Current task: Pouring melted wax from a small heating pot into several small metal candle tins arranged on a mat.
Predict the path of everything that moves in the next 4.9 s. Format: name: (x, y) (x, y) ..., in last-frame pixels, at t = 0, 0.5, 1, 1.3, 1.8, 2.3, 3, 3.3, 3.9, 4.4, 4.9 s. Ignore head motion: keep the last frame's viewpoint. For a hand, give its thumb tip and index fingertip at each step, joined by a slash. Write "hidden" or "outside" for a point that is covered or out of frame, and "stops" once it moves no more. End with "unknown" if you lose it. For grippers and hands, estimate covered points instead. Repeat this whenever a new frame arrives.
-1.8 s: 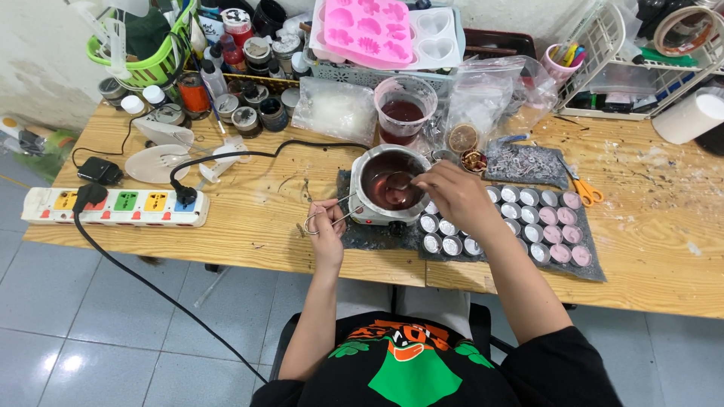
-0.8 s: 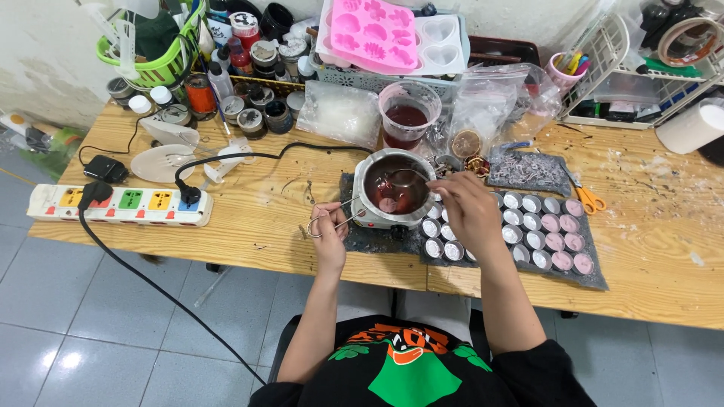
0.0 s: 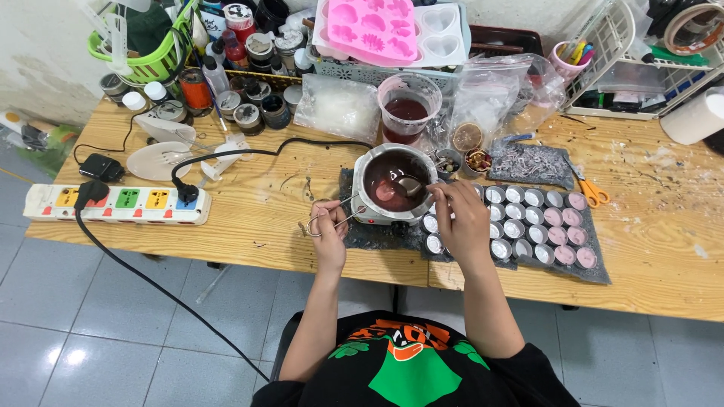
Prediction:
metal spoon: (422, 188) (412, 188) (415, 187) (413, 186) (403, 191) (411, 180) (412, 183) (409, 184) (412, 186) (414, 193) (420, 175)
right hand: (436, 190)/(432, 188) (426, 194)/(421, 190) (430, 191)/(426, 187) (425, 188)/(421, 186) (410, 195)/(408, 190) (422, 176)/(420, 177) (425, 189)/(422, 182) (422, 189)/(419, 182) (428, 191)/(426, 184) (429, 199)/(427, 191) (435, 190)/(429, 178)

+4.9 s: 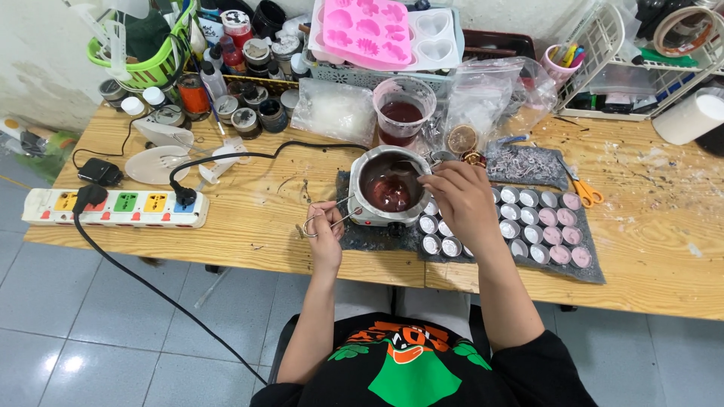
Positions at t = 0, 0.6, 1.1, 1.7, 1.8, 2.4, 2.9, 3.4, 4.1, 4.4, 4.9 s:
metal spoon: (415, 175) (415, 174) (412, 183) (417, 192) (411, 189) (405, 201) (405, 214) (412, 219) stops
metal tweezers: (481, 213) (481, 213) (481, 213) (481, 213) (481, 213) (481, 213) (481, 213) (481, 213) (508, 205) (433, 190) (409, 176)
right hand: (430, 189)/(424, 178) (425, 191)/(422, 181) (421, 194)/(419, 187) (428, 197)/(427, 191) (420, 202)/(416, 193) (412, 208)/(407, 199) (418, 242)/(411, 229) (509, 215)/(513, 211) (498, 205)/(504, 209) (443, 196)/(446, 186) (424, 183)/(421, 182)

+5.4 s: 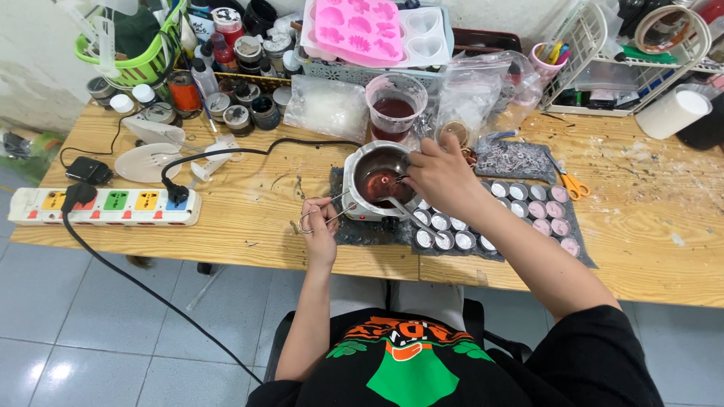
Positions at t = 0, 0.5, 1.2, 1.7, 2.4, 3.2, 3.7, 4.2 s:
metal tweezers: (405, 175) (425, 165) (499, 167) (572, 175) (550, 168) (511, 209) (521, 208) (516, 212)
small candle wick with metal tab: (385, 180) (407, 166) hidden hidden hidden hidden hidden hidden
right hand: (407, 183)/(418, 179) (434, 170)/(442, 171) (492, 168)/(497, 169) (564, 172)/(568, 180) (541, 168)/(546, 172) (506, 212)/(513, 212) (518, 213)/(527, 219) (506, 241)/(511, 236)

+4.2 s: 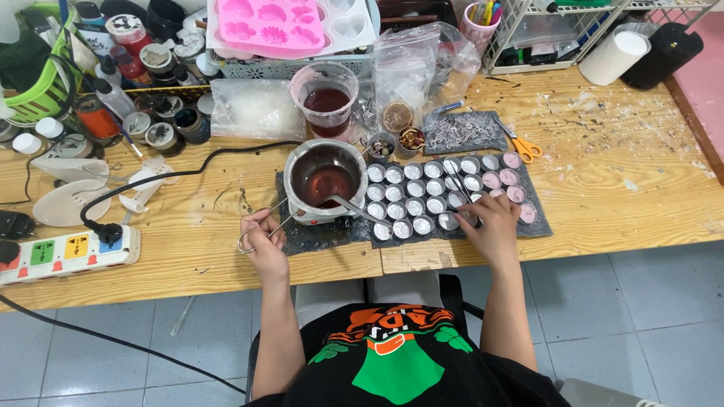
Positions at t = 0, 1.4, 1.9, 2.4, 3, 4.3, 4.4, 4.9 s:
metal spoon: (354, 208) (354, 208) (354, 208) (354, 208) (347, 189) (350, 169) (344, 162) (338, 174)
metal tweezers: (460, 188) (463, 182) (451, 191) (436, 201) stops
right hand: (457, 217)/(461, 211) (464, 195)/(475, 195) (452, 207)/(459, 208) (389, 232)/(396, 190) (353, 188)/(345, 180) (350, 170)/(349, 169) (345, 169)/(343, 164) (339, 179)/(333, 175)

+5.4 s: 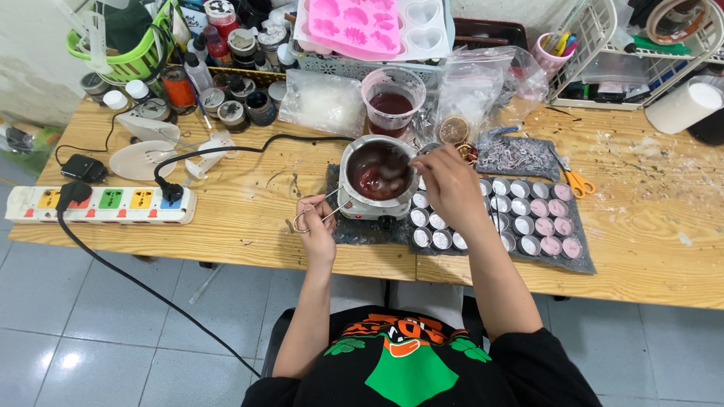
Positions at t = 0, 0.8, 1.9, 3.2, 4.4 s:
metal spoon: (404, 168) (399, 188) (418, 186) stops
metal tweezers: (497, 215) (497, 215) (509, 214) (623, 204) (498, 202)
pink wax tealight: (561, 191) (561, 191) (561, 191) (589, 188) (375, 181)
right hand: (415, 169)/(412, 166) (414, 176)/(413, 180) (501, 227)/(513, 233) (624, 198)/(630, 197) (494, 209)/(501, 205)

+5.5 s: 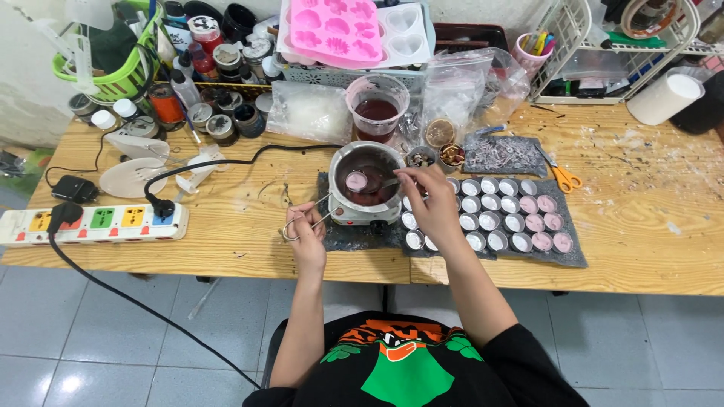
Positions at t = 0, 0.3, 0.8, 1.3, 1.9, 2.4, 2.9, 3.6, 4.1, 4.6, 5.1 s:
metal spoon: (393, 182) (399, 182) (391, 188) (397, 166) (392, 176) (382, 178) (391, 171) (385, 177) (384, 189) (399, 182) (390, 186)
right hand: (403, 179)/(399, 170) (419, 174)/(416, 174) (414, 175)/(403, 179) (423, 164)/(413, 163) (401, 173)/(401, 171) (388, 179)/(386, 173) (408, 179)/(403, 172) (395, 184)/(392, 176) (399, 198)/(392, 194) (415, 190)/(409, 187) (407, 197)/(401, 193)

